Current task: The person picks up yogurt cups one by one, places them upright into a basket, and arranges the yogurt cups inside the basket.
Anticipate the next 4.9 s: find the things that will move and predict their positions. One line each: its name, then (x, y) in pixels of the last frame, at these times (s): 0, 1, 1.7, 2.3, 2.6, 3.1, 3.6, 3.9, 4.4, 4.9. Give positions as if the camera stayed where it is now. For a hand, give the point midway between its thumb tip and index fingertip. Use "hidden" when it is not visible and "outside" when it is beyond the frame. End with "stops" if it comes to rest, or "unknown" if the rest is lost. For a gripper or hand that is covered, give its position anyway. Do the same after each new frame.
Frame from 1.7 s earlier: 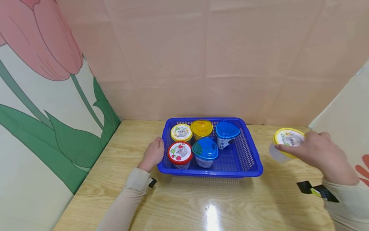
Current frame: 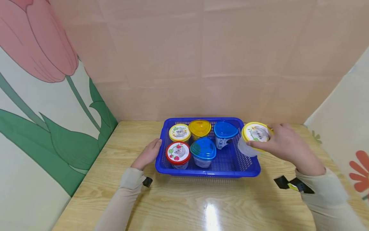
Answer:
yogurt cup with yellow-rimmed white lid: (254, 139) (238, 146) (236, 152) (233, 152) (231, 152) (230, 153) (229, 154) (228, 154) (228, 154) hidden
right hand: (264, 137) (249, 143) (246, 149) (242, 150) (240, 151) (239, 153) (237, 155) stops

